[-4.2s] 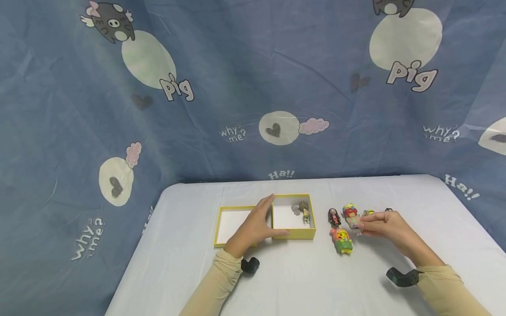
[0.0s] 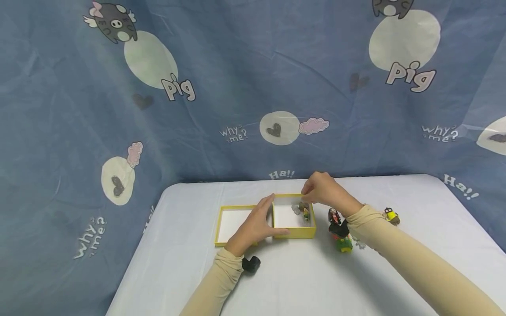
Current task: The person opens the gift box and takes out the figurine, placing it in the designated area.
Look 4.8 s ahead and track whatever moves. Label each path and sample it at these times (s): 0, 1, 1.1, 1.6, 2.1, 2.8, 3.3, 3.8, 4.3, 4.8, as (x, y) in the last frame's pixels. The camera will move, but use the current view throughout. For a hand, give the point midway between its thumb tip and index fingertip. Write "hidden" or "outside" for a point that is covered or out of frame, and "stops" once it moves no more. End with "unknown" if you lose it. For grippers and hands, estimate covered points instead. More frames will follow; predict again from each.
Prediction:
tiny grey figurine with white face: (296, 209) hidden hidden hidden hidden (289, 206) (299, 202) (301, 221) (279, 219) (279, 219)
right hand: (294, 198) (281, 200) (281, 201) (280, 204) (282, 208) (282, 205) (291, 199) (302, 201) (286, 210) (275, 217)

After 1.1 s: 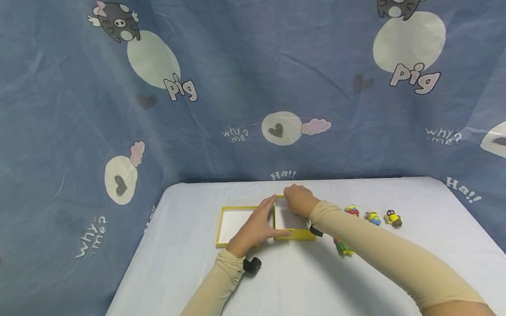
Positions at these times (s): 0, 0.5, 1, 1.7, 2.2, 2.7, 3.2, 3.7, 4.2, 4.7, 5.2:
tiny grey figurine with white face: hidden hidden hidden (291, 207) (301, 203) (303, 222) (281, 220) stops
right hand: (282, 201) (282, 204) (284, 208) (283, 206) (293, 200) (304, 202) (287, 211) (276, 218) (271, 219) stops

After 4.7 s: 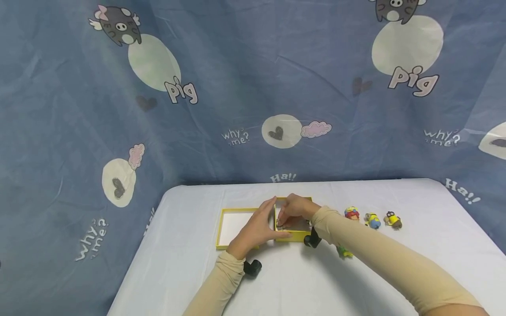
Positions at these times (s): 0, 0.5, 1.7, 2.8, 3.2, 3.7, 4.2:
tiny grey figurine with white face: (279, 223) (279, 223) (325, 207) (370, 228) (377, 238) stops
right hand: (272, 222) (272, 223) (315, 205) (361, 227) (369, 235) (373, 238) (378, 235)

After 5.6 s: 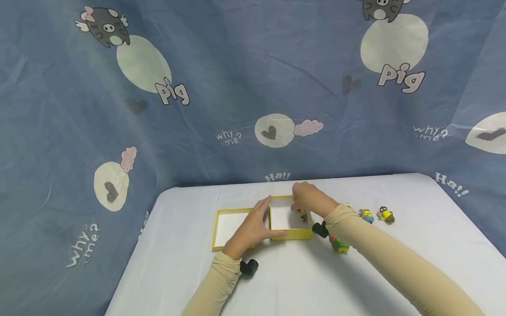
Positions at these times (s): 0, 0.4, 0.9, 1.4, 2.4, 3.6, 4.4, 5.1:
grey-headed figurine with yellow-green outfit: (303, 214) (293, 217) (288, 216) (284, 215) (278, 215) (283, 210) (312, 201) (358, 213)
right hand: (287, 207) (282, 207) (282, 209) (277, 215) (275, 217) (273, 209) (303, 201) (351, 213)

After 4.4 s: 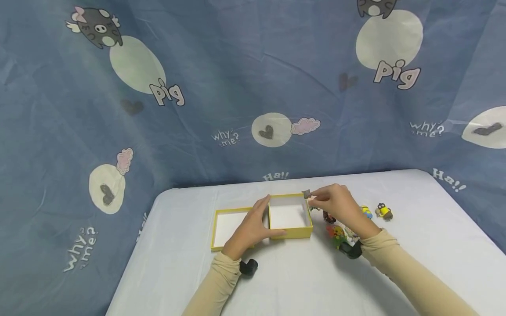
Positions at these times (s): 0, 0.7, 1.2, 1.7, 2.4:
grey-headed figurine with yellow-green outfit: (310, 199) (356, 211) (383, 222) (391, 229) hidden
right hand: (301, 199) (349, 210) (373, 221) (384, 228) unknown

